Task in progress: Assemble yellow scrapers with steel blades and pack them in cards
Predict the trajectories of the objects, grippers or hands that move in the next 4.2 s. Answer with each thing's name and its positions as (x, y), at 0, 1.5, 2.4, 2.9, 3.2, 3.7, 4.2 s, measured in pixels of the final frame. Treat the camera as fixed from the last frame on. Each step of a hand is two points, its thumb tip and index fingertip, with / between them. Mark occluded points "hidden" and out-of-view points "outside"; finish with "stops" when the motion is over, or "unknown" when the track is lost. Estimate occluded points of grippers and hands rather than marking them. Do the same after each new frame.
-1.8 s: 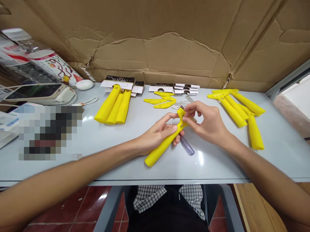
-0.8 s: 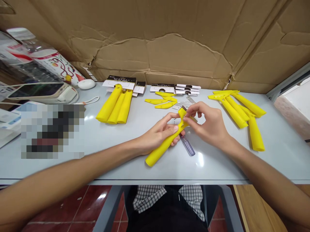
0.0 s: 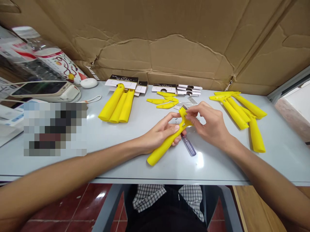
yellow scraper with steel blade: (169, 139) (163, 127) (167, 132) (167, 135) stops
purple-handled screwdriver: (188, 144) (190, 124) (193, 115) (200, 112) (202, 109) (196, 109) (196, 108)
left hand: (182, 126)/(182, 119) (167, 112)/(165, 105) (174, 118)/(172, 111) (176, 120)/(174, 113) (177, 120)/(174, 114) (176, 118)/(173, 112) (176, 118)/(173, 112)
right hand: (190, 114)/(186, 117) (192, 126)/(190, 127) (193, 115)/(188, 115) (196, 112)/(197, 113) (200, 108)/(204, 108) (201, 112)/(194, 112) (200, 112)/(195, 109)

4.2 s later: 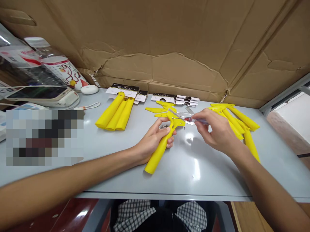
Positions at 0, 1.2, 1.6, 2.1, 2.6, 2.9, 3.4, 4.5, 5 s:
right hand: (197, 123)/(193, 121) (198, 118)/(201, 122) (197, 122)/(196, 121) (195, 123)/(199, 120) (199, 120)/(200, 120) (194, 127)/(196, 126) (195, 128)/(194, 124) (196, 125)/(193, 127) (197, 122)/(194, 120)

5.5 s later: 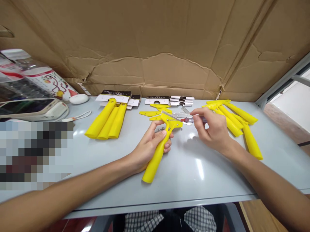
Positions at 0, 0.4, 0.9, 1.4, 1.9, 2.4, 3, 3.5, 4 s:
right hand: (194, 117)/(191, 118) (194, 123)/(188, 122) (192, 119)/(191, 117) (192, 119)/(192, 121) (193, 119)/(190, 121) (191, 123)/(189, 117) (190, 124)/(184, 122) (194, 121)/(185, 119) (193, 120)/(187, 117)

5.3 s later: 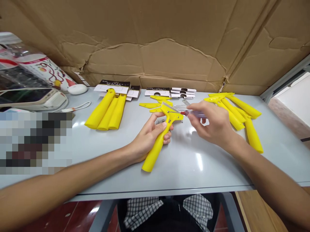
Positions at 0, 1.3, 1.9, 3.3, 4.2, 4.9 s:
right hand: (192, 114)/(188, 113) (186, 116)/(196, 117) (192, 111)/(196, 113) (190, 115)/(194, 113) (191, 116)/(194, 114) (192, 115)/(190, 118)

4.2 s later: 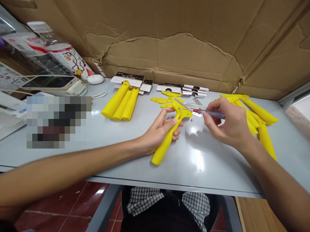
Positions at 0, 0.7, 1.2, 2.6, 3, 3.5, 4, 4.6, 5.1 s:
purple-handled screwdriver: (204, 112) (203, 110) (203, 112) (207, 119) (206, 112) stops
right hand: (204, 115)/(207, 113) (206, 114)/(203, 117) (207, 115)/(204, 120) (205, 120)/(209, 121) (207, 108)/(215, 117) (207, 108)/(214, 114) (207, 108)/(215, 115) (206, 113)/(211, 112) (204, 114)/(207, 112)

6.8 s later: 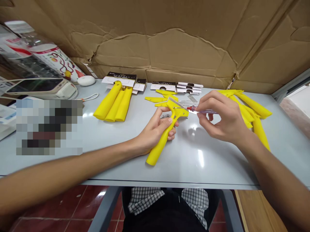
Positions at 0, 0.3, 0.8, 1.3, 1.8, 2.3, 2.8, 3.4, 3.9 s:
purple-handled screwdriver: (198, 110) (199, 107) (200, 108) (200, 110) (198, 109) (199, 111) (197, 112) (197, 115) (198, 124)
right hand: (201, 114)/(197, 114) (202, 105)/(204, 106) (199, 106)/(201, 109) (198, 109)/(201, 109) (196, 107)/(202, 110) (198, 106)/(207, 118) (197, 112)/(199, 114) (198, 120)/(196, 120) (199, 126)/(197, 126)

